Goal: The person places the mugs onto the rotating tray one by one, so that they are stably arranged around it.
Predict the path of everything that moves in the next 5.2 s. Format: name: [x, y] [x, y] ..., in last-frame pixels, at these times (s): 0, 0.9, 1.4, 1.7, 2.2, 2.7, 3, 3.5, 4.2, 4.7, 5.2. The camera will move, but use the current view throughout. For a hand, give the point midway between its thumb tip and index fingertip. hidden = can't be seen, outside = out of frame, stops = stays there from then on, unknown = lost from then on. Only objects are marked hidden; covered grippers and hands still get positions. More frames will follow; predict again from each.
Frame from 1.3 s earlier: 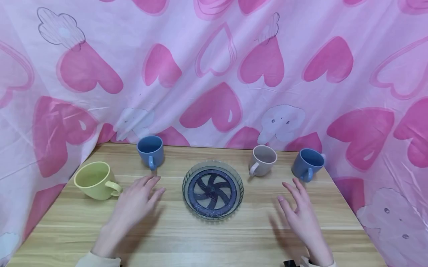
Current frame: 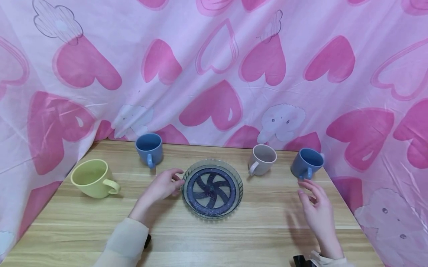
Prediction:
blue mug: [307, 163] [307, 163] [307, 163] [308, 164] [307, 165] [307, 164] [307, 164] [307, 164] [306, 162] [321, 151] [320, 142]
right hand: [302, 187] [311, 181] [318, 173] [318, 174] [309, 176] [307, 176] [308, 176] [309, 177] [312, 174] [324, 165] [322, 158]

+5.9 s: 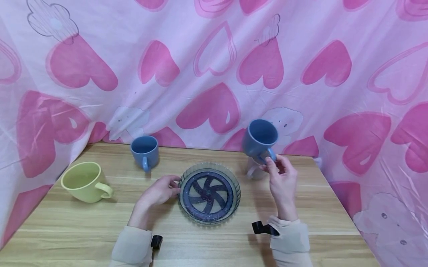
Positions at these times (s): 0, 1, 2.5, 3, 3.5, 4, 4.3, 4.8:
blue mug: [260, 140] [220, 156] [206, 165] stops
right hand: [269, 157] [234, 170] [226, 171] [227, 168] [228, 165] [227, 165] [230, 164] [235, 166]

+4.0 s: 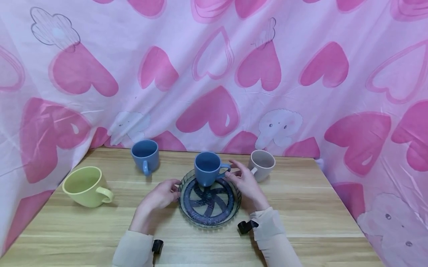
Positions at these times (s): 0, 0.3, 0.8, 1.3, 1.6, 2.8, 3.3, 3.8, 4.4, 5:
right hand: [228, 167] [230, 167] [235, 168] [251, 169] [257, 171] [255, 176] [251, 176] [250, 179] [259, 183] [267, 181]

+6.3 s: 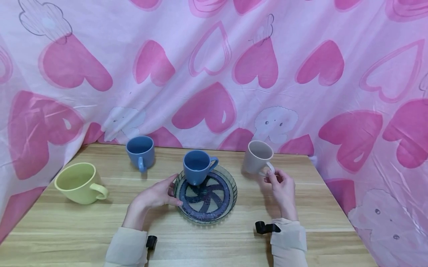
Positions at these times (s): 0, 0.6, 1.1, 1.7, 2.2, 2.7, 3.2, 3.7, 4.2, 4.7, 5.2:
pale gray mug: [258, 156] [251, 158] [245, 161] [234, 162] [225, 165] [224, 167] [221, 169] stops
right hand: [270, 172] [264, 175] [258, 177] [248, 178] [241, 180] [239, 181] [237, 180] [238, 179] [236, 179] [237, 180] [238, 185]

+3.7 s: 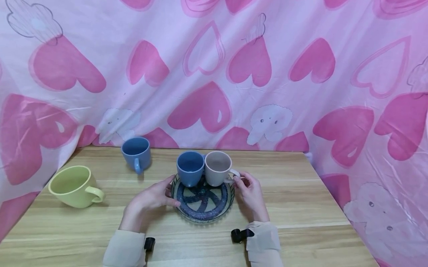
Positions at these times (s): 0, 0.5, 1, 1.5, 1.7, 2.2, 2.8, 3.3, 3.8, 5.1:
left hand: [178, 189] [177, 190] [177, 189] [177, 189] [177, 189] [176, 187] [150, 166] [134, 163] [139, 168] [131, 166]
right hand: [235, 177] [233, 177] [234, 178] [235, 184] [235, 186] [234, 189] stops

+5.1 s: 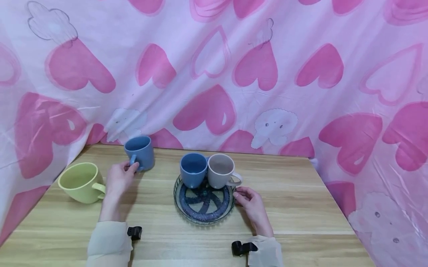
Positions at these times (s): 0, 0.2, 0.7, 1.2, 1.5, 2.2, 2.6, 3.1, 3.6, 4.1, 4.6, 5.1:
blue mug: [140, 153] [139, 149] [136, 143] [145, 149] [152, 152] [167, 167] [184, 180] [202, 187] [215, 191] [219, 195] [223, 195] [223, 195]
left hand: [136, 165] [135, 162] [132, 158] [139, 168] [144, 174] [157, 193] [172, 207] [190, 213] [202, 215] [207, 217] stops

